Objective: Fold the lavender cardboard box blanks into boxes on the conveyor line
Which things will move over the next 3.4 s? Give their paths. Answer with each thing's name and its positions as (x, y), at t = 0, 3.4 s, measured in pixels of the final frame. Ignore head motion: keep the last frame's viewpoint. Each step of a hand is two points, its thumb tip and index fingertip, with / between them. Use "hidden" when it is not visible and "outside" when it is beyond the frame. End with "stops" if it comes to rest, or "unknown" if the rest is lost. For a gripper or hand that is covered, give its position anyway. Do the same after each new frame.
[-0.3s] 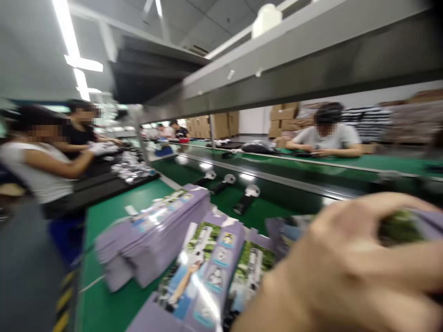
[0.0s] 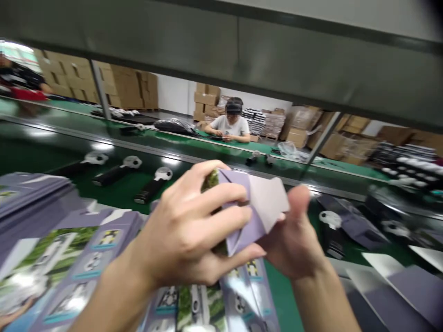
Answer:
lavender cardboard box: (218, 300) (223, 276)
left hand: (257, 238)/(245, 217) (222, 209)/(211, 192)
right hand: (303, 178)/(223, 186) (241, 242)/(246, 232)

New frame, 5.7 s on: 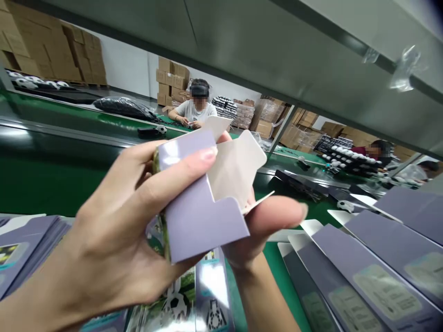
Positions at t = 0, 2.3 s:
lavender cardboard box: (204, 194) (269, 204)
lavender cardboard box: (190, 295) (182, 212)
right hand: (182, 191)/(196, 149) (208, 165)/(230, 144)

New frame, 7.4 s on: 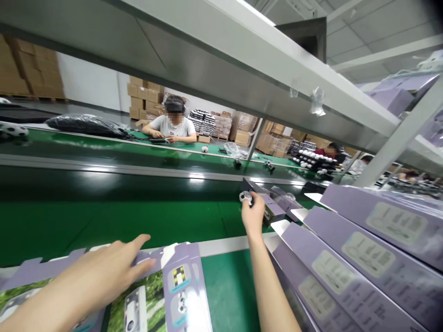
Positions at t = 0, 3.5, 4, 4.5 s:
lavender cardboard box: (161, 295) hidden (224, 179) (266, 202)
black device with soccer-ball head: (247, 199) (291, 198) stops

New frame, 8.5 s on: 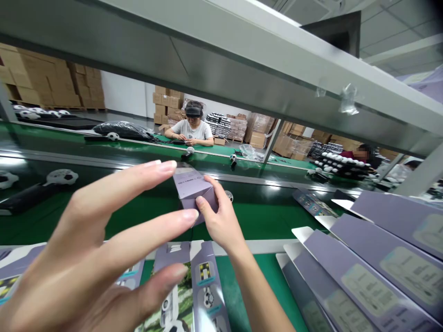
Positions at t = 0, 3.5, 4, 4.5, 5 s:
lavender cardboard box: (195, 192) (274, 208) stops
lavender cardboard box: (190, 290) (175, 204) (170, 205) (173, 212) (184, 215)
right hand: (199, 199)/(202, 180) (178, 219)/(193, 167) (172, 220)/(176, 177) (167, 215)/(175, 185) (178, 231)/(187, 185)

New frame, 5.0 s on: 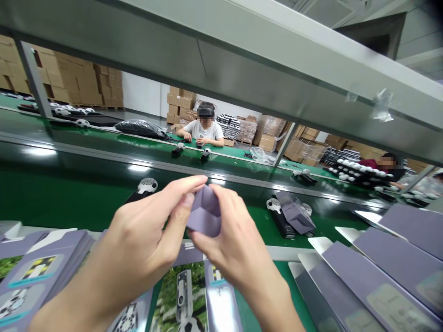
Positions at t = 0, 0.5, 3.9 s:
lavender cardboard box: (204, 212) (277, 224) (277, 224)
lavender cardboard box: (194, 295) (194, 295) (238, 194)
left hand: (194, 200)/(206, 183) (195, 214)/(198, 208) (200, 254)/(204, 203)
right hand: (200, 228)/(209, 184) (230, 232)/(236, 229) (242, 189)/(248, 178)

